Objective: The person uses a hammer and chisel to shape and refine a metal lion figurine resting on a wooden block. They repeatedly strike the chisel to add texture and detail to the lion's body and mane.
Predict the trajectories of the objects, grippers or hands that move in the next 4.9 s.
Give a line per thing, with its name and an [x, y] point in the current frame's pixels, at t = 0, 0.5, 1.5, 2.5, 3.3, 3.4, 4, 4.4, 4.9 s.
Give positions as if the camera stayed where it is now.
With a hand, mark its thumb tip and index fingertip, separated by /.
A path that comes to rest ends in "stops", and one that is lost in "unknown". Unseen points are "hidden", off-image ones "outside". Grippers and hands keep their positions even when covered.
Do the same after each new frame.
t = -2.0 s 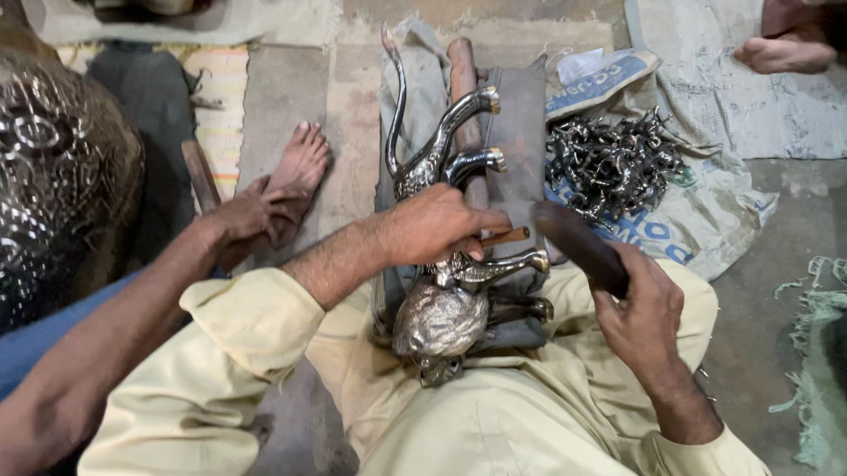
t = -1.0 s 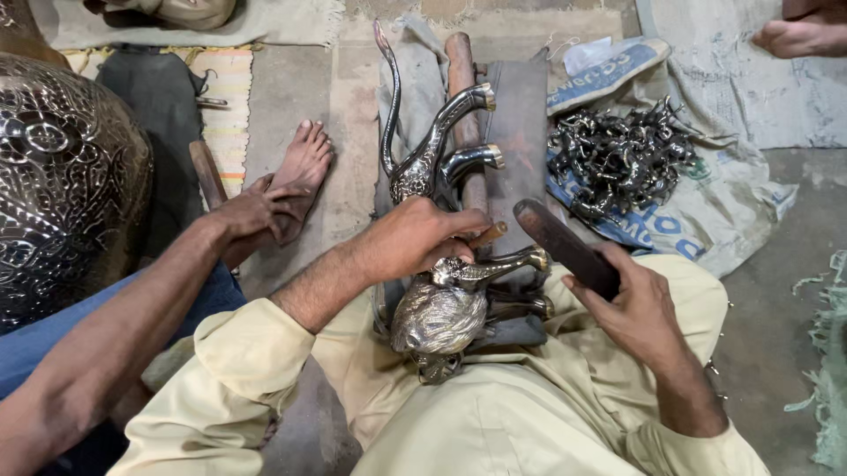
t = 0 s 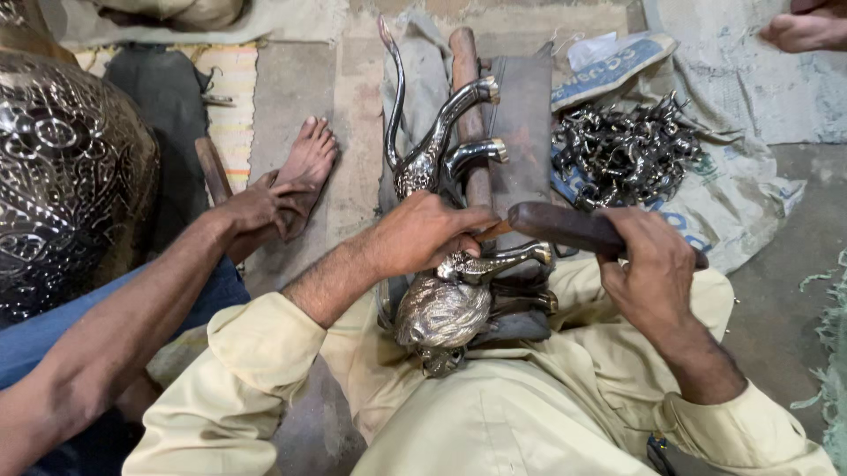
dark wooden mallet stick: [598, 234] [605, 224] [600, 221] [625, 226] [580, 176] [592, 177] [601, 167] [607, 165] [610, 155]
small brown-handled chisel: [488, 231] [490, 233] [473, 233] [473, 235] [440, 238] [435, 239] [441, 236] [441, 236] [429, 229]
left hand: [479, 252]/[493, 220] [476, 253]/[490, 222] [439, 248]/[472, 219] [447, 247]/[475, 221] [446, 255]/[436, 226] [447, 254]/[436, 225] [451, 253]/[440, 223] [448, 252]/[440, 226] [440, 240]/[424, 213]
right hand: [602, 242]/[602, 212] [605, 238]/[614, 208] [620, 237]/[608, 204] [625, 242]/[616, 205] [577, 188]/[558, 154] [582, 188]/[557, 160] [591, 179]/[569, 150] [599, 179]/[577, 153] [598, 176]/[567, 144]

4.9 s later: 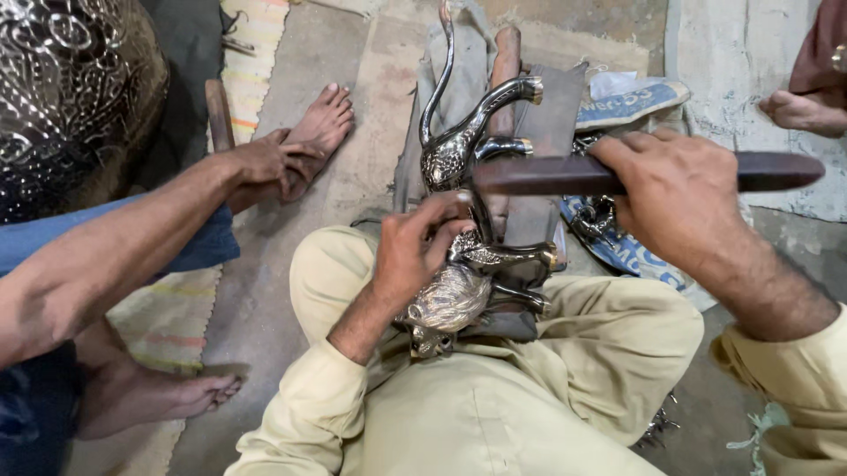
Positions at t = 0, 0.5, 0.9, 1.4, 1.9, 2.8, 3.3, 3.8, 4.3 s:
dark wooden mallet stick: [642, 173] [595, 151] [627, 144] [589, 131] [632, 146] [624, 263] [611, 189] [622, 179] [607, 167]
small brown-handled chisel: [458, 208] [460, 207] [459, 204] [461, 204] [425, 209] [461, 217] [457, 217] [460, 212] [460, 210]
left hand: [466, 221]/[458, 191] [462, 226]/[460, 192] [469, 225]/[456, 202] [469, 219]/[456, 190] [447, 214]/[434, 193] [465, 237]/[460, 205] [457, 233]/[455, 199] [450, 231]/[456, 202] [459, 227]/[454, 194]
right hand: [626, 192]/[604, 156] [589, 171]/[580, 130] [607, 168]/[584, 133] [593, 155]/[580, 119] [616, 175]/[596, 130] [607, 274]/[604, 251] [610, 199]/[593, 169] [614, 196]/[595, 160] [610, 189]/[601, 146]

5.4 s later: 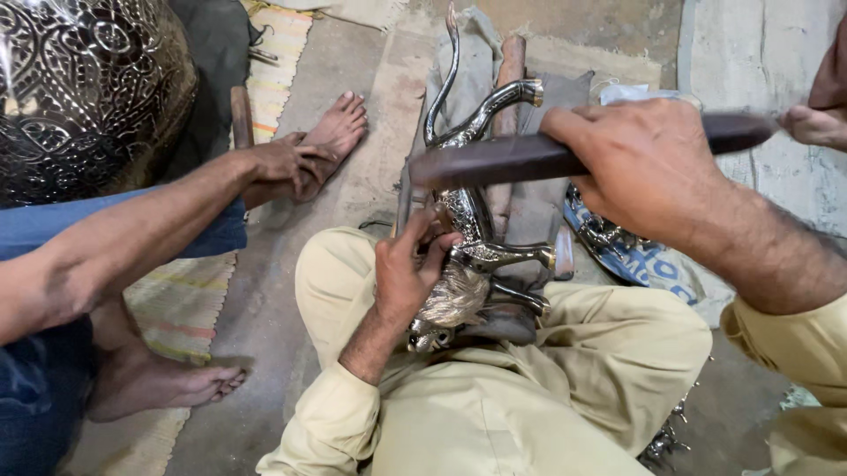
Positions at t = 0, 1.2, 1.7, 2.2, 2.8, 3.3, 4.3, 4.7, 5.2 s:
dark wooden mallet stick: [593, 151] [608, 135] [587, 136] [623, 134] [629, 130] [581, 113] [584, 113] [621, 120] [616, 125]
small brown-handled chisel: [434, 227] [436, 209] [443, 210] [446, 201] [459, 199] [461, 200] [457, 199] [462, 198] [466, 199]
left hand: [453, 235]/[439, 210] [442, 225]/[436, 195] [441, 227]/[441, 197] [446, 221]/[441, 193] [451, 219]/[453, 185] stops
right hand: [581, 167]/[562, 140] [577, 145]/[552, 127] [587, 156]/[575, 132] [606, 148]/[581, 128] [606, 141]/[587, 118] [587, 143]/[596, 107] [587, 134]/[584, 97] [612, 143]/[598, 124] [615, 140]/[586, 110]

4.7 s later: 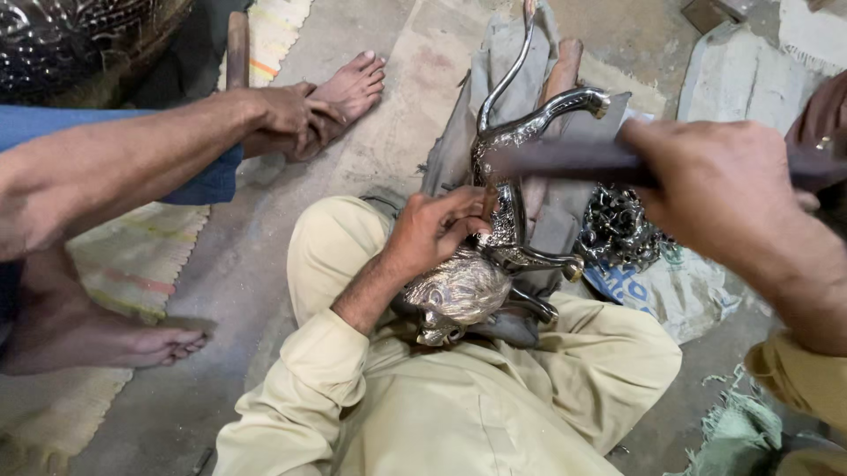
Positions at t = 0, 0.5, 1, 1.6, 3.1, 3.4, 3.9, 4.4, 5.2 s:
dark wooden mallet stick: [668, 164] [669, 168] [680, 133] [643, 159] [633, 283] [606, 181] [632, 129] [658, 131] [649, 128]
small brown-handled chisel: [488, 204] [493, 206] [488, 205] [488, 218] [454, 214] [457, 210] [460, 209] [467, 210] [471, 217]
left hand: [471, 223]/[487, 193] [476, 222]/[490, 190] [475, 223]/[486, 190] [479, 233]/[489, 199] [471, 228]/[455, 209] [480, 222]/[461, 208] [482, 221]/[460, 205] [485, 224]/[468, 202] [489, 225]/[473, 208]
right hand: [654, 183]/[645, 162] [663, 182]/[643, 146] [646, 152]/[663, 125] [635, 172]/[626, 140] [606, 292]/[606, 271] [608, 199]/[615, 163] [615, 133]/[594, 116] [635, 137]/[608, 112] [636, 138]/[613, 107]

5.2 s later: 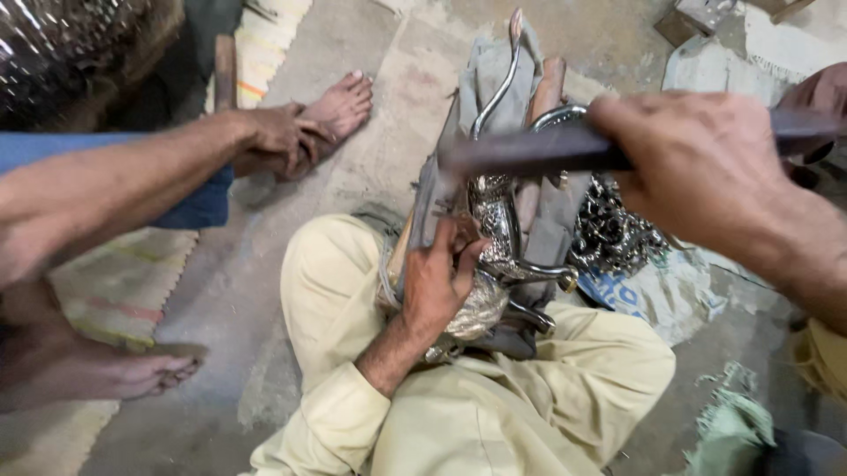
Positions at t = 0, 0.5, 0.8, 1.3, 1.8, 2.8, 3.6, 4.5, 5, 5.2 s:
dark wooden mallet stick: [642, 143] [588, 109] [639, 120] [630, 183] [578, 355] [635, 203] [620, 183] [611, 217] [624, 231] [622, 202]
small brown-handled chisel: [464, 229] [461, 219] [457, 223] [416, 219] [425, 211] [478, 218] [492, 222] [510, 222] stops
left hand: [483, 236]/[467, 220] [480, 235]/[463, 220] [482, 235]/[462, 224] [444, 234]/[432, 211] [445, 237]/[437, 202] [481, 243]/[470, 222] [494, 241]/[492, 210] [506, 246]/[515, 208] [502, 242]/[510, 207] [500, 244]/[508, 205]
right hand: [629, 152]/[606, 121] [596, 123]/[587, 89] [595, 130]/[561, 89] [625, 205]/[612, 171] [565, 346]/[560, 335] [621, 219]/[625, 190] [624, 213]/[626, 182] [608, 241]/[621, 215] [619, 241]/[623, 208] [621, 243]/[624, 211]

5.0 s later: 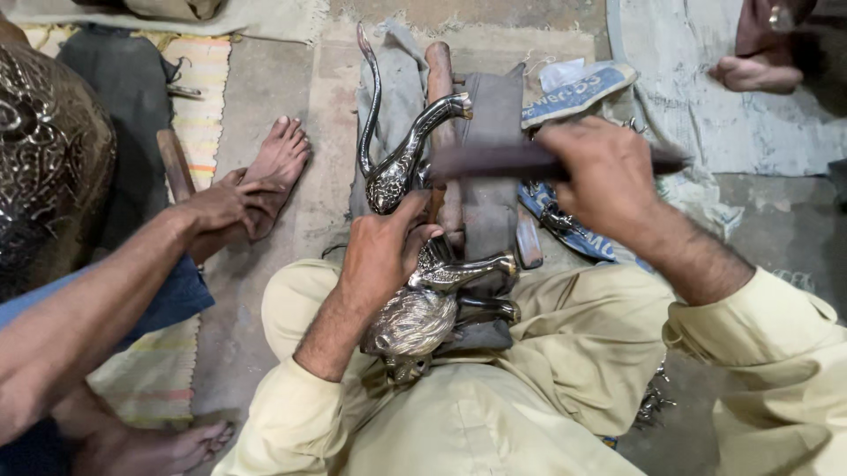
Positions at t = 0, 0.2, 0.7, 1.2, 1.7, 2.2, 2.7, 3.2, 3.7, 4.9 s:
dark wooden mallet stick: [559, 161] [546, 131] [540, 139] [533, 156] [539, 168] [553, 191] [557, 178] [553, 174] [581, 182] [561, 204]
small brown-handled chisel: [434, 205] [432, 203] [432, 207] [431, 204] [431, 208] [427, 210] [437, 213] [437, 212] [426, 201] [455, 218]
left hand: [438, 225]/[429, 190] [437, 228]/[428, 189] [439, 230]/[428, 196] [438, 230]/[430, 189] [435, 233]/[431, 194] [436, 234]/[433, 199] [442, 234]/[438, 199] [440, 239]/[432, 208] [437, 224]/[434, 188] [447, 243]/[448, 215]
right hand: [560, 173]/[545, 139] [565, 173]/[552, 140] [543, 179]/[543, 145] [538, 178]/[540, 145] [545, 184]/[544, 153] [553, 207]/[542, 177] [559, 188]/[552, 163] [549, 188]/[544, 154] [558, 197]/[551, 169] [558, 214]/[558, 189]

